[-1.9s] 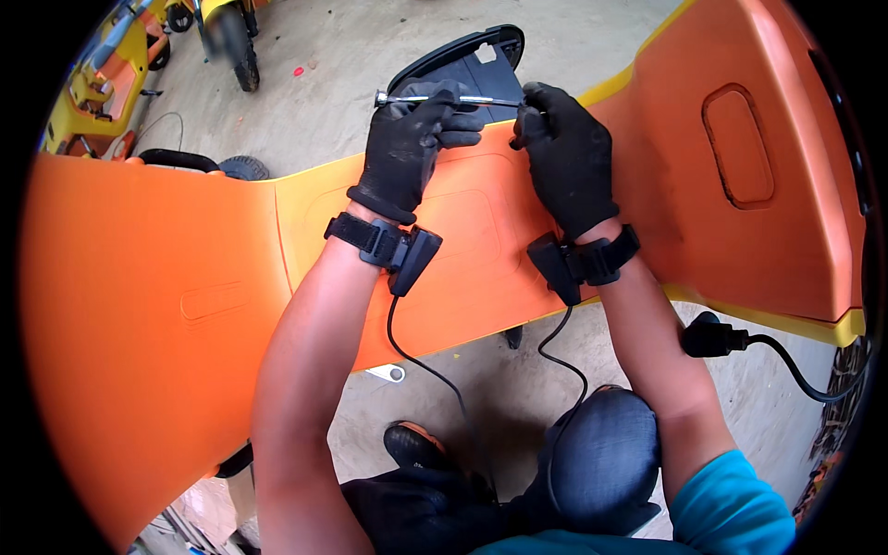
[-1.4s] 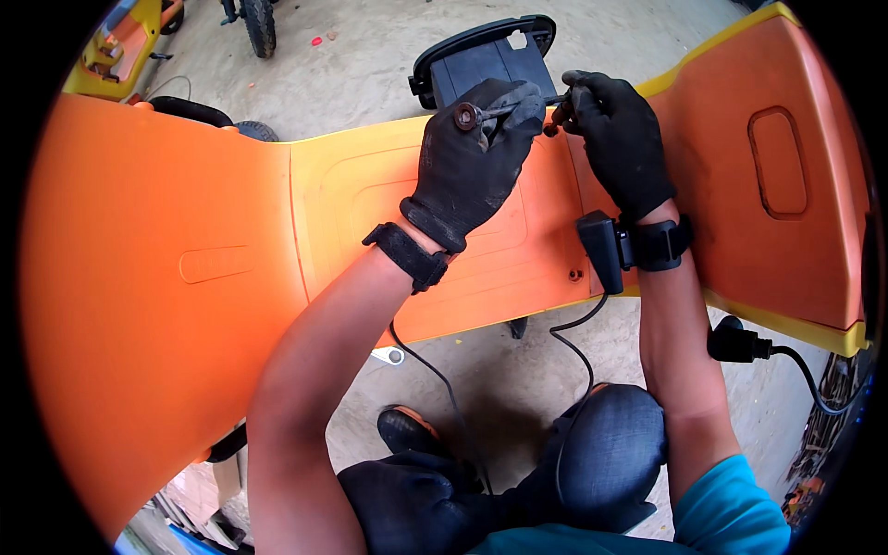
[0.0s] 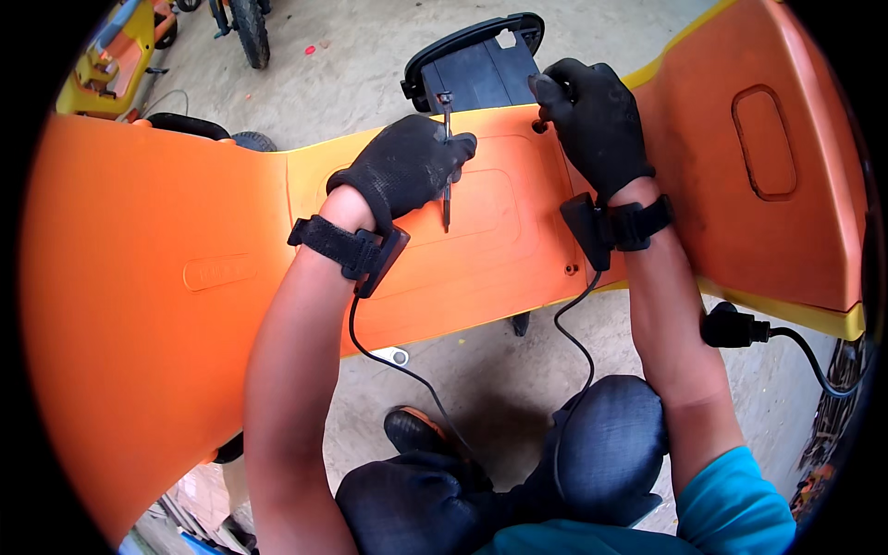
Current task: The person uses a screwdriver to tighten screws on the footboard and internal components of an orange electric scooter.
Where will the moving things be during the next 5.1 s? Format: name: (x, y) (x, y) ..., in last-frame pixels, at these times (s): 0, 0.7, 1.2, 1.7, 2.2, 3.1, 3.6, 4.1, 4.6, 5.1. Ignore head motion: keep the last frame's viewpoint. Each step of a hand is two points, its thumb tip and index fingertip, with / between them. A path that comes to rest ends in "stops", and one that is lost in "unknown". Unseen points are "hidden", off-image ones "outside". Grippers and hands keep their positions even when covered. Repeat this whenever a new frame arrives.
silver socket screwdriver: (447, 161) (440, 131) (377, 144) (320, 160) stops
left hand: (474, 145)/(452, 173) (458, 142)/(422, 122) (455, 106)/(421, 77) (497, 103)/(487, 58) (535, 102)/(549, 92) (558, 92)/(535, 85) (532, 114)/(545, 108) (537, 104)/(513, 102) (524, 106)/(541, 103) (538, 106)/(515, 100)
right hand: (537, 81)/(546, 94) (537, 91)/(547, 94) (533, 85)/(542, 75) (538, 99)/(546, 80) (569, 134)/(577, 122) (541, 404)/(529, 396) (537, 401)/(529, 394) (529, 407)/(520, 400) stops

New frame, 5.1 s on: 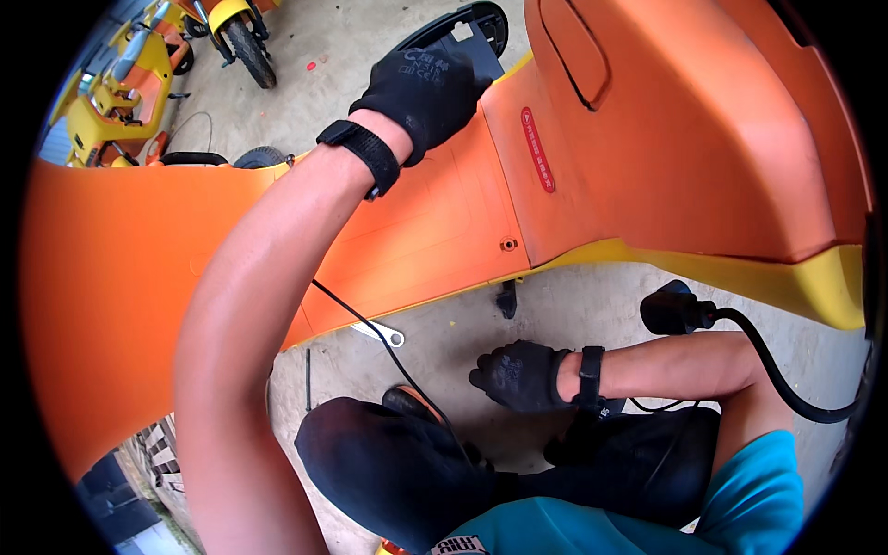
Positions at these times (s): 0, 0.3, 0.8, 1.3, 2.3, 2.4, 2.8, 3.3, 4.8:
left hand: (472, 87)/(453, 86) (462, 97)/(470, 85) (465, 93)/(456, 84) (459, 87)/(479, 72) (459, 81)/(485, 73) (451, 82)/(478, 70) (468, 75)/(449, 82) (466, 83)/(482, 81) (472, 86)/(488, 78)

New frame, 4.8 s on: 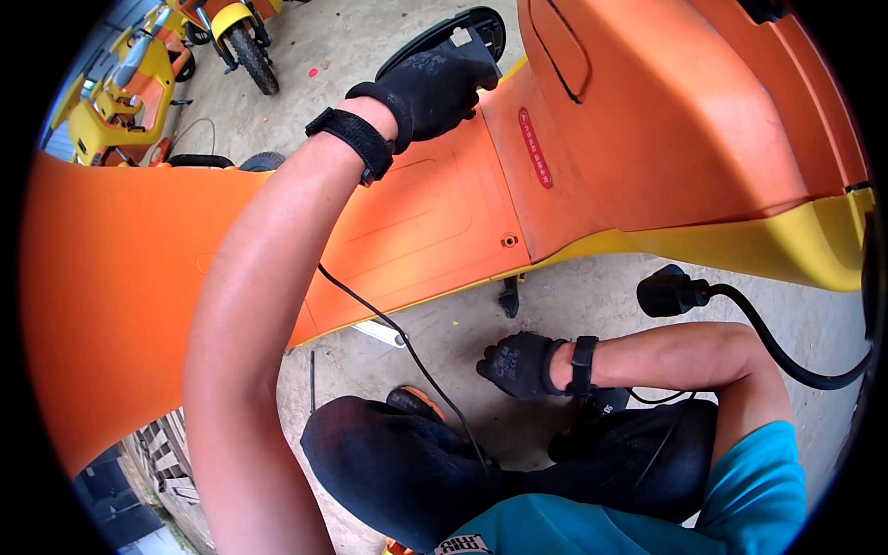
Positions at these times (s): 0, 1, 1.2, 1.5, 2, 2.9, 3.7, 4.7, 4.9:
left hand: (470, 92)/(485, 84) (470, 83)/(459, 81) (473, 94)/(491, 62) (472, 97)/(482, 73) (465, 77)/(470, 64) (481, 82)/(479, 78) (479, 77)/(479, 68) (485, 80)/(474, 74) (484, 75)/(478, 68)

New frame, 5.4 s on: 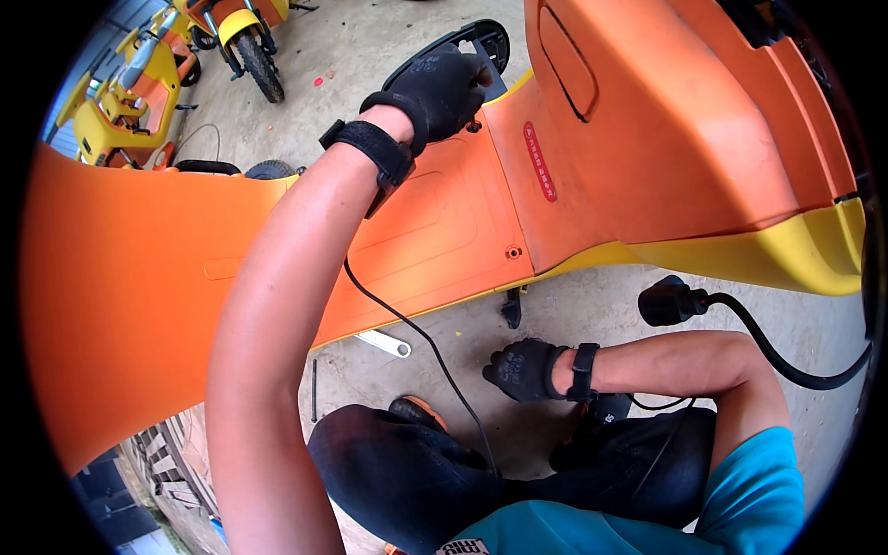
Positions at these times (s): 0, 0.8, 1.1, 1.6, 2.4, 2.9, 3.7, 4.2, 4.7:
short metal screwdriver bit: (472, 121) hidden hidden hidden (459, 128) hidden hidden (448, 126) (381, 175)
left hand: (469, 88)/(484, 81) (474, 95)/(476, 87) (477, 95)/(454, 101) (471, 110)/(466, 100) (449, 113)/(431, 114) (456, 118)/(444, 111) (459, 117)/(444, 114) (445, 134)/(434, 126) (364, 180)/(342, 163)

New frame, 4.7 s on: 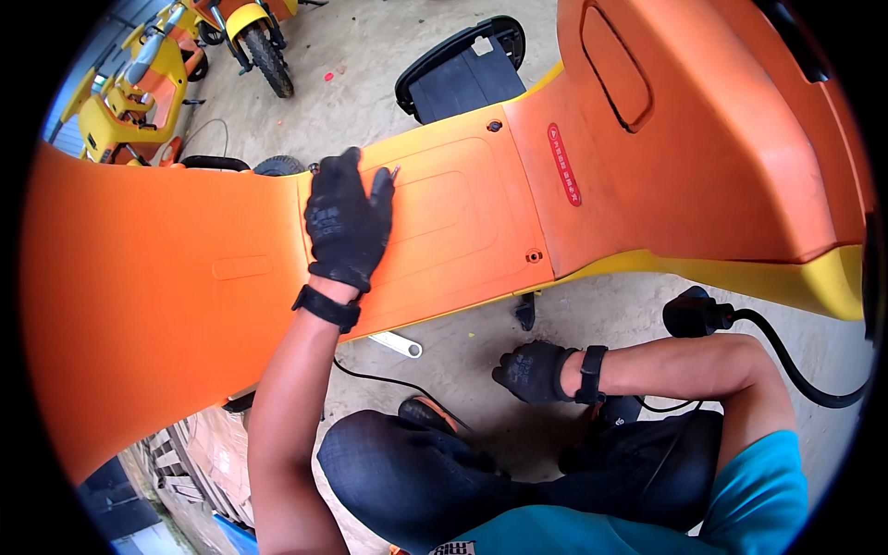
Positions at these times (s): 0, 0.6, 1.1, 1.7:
silver socket screwdriver: (314, 169) (308, 183) (304, 193) (311, 263)
short metal screwdriver bit: (394, 175) (363, 165) hidden hidden
left hand: (377, 180)/(354, 162) (348, 178)/(330, 165) (327, 202)/(298, 202) (334, 242)/(300, 219)
right hand: (517, 382)/(512, 379) (519, 382)/(514, 377) (522, 383)/(516, 378) (524, 375)/(523, 364)

